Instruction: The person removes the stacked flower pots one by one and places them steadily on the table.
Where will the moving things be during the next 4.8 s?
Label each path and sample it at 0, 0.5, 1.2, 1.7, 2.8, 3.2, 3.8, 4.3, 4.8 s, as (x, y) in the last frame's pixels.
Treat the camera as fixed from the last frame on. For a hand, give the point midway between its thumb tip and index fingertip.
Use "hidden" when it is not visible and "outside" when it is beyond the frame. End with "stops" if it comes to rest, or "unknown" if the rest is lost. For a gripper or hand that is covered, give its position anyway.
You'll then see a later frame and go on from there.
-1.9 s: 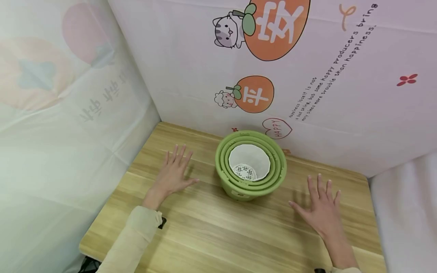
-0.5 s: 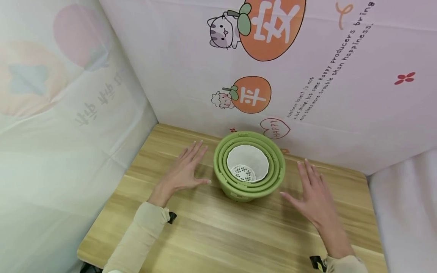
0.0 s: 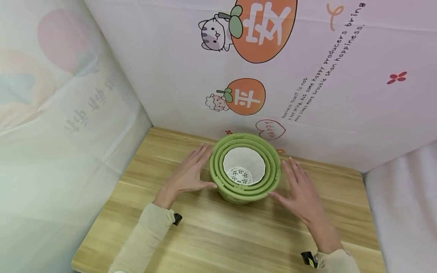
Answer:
left hand: (219, 166) (223, 170) (225, 167) (228, 166) (231, 162) stops
right hand: (281, 178) (273, 178) (267, 176) (263, 176) (261, 179) stops

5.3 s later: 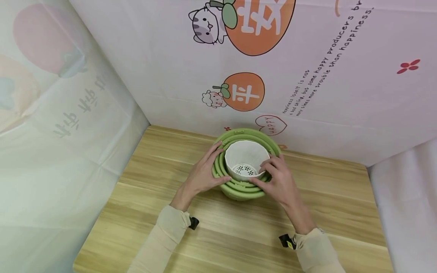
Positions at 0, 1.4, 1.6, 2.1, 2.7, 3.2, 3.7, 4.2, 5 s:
white plastic flower pot: (247, 160) (250, 152) (252, 150) (257, 146) (262, 144) (268, 143) (273, 144) (281, 144) (293, 146)
right hand: (260, 179) (263, 167) (265, 164) (272, 161) (277, 159) (283, 159) (290, 161) (297, 161) (310, 163)

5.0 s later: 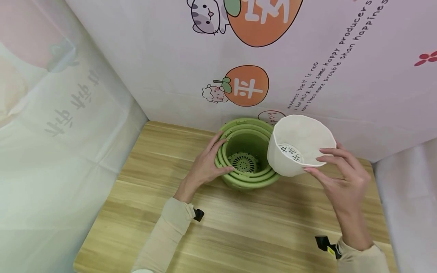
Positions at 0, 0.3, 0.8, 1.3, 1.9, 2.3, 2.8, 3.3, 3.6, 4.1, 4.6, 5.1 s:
white plastic flower pot: (300, 145) (311, 145) (323, 143) (337, 144) (343, 148) (346, 152) (348, 156) (347, 156) (346, 157) (344, 159) (343, 161) (343, 163)
right hand: (318, 163) (329, 162) (341, 160) (354, 161) (358, 166) (360, 169) (359, 172) (358, 172) (356, 172) (350, 175) (350, 175) (350, 178)

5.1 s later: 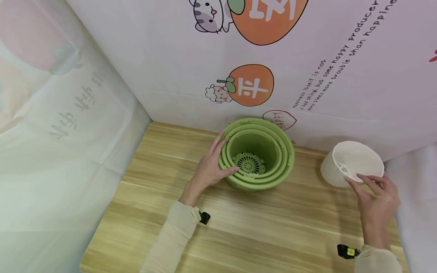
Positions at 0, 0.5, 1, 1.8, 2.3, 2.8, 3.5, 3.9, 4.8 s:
right hand: (359, 179) (358, 179) (356, 181) (357, 183) (356, 181) (357, 171) (342, 163) (331, 160) (309, 157)

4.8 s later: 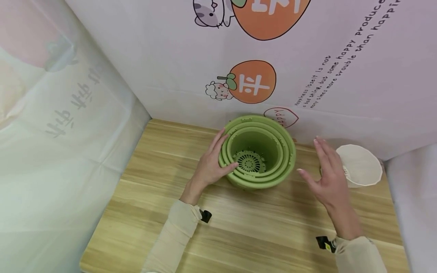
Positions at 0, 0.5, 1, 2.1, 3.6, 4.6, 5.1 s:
right hand: (312, 157) (300, 157) (288, 160) (273, 167) (271, 172) (270, 175) (271, 177)

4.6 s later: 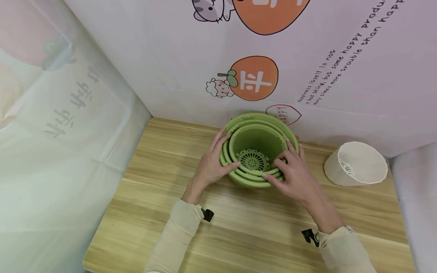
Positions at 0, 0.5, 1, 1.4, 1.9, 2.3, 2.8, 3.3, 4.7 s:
small green plastic flower pot: (258, 150) (260, 150) (262, 150) (262, 150) (264, 149) (264, 147) (266, 145) (267, 144) (272, 138)
right hand: (272, 174) (273, 176) (275, 176) (275, 176) (275, 175) (277, 173) (279, 170) (281, 169) (288, 162)

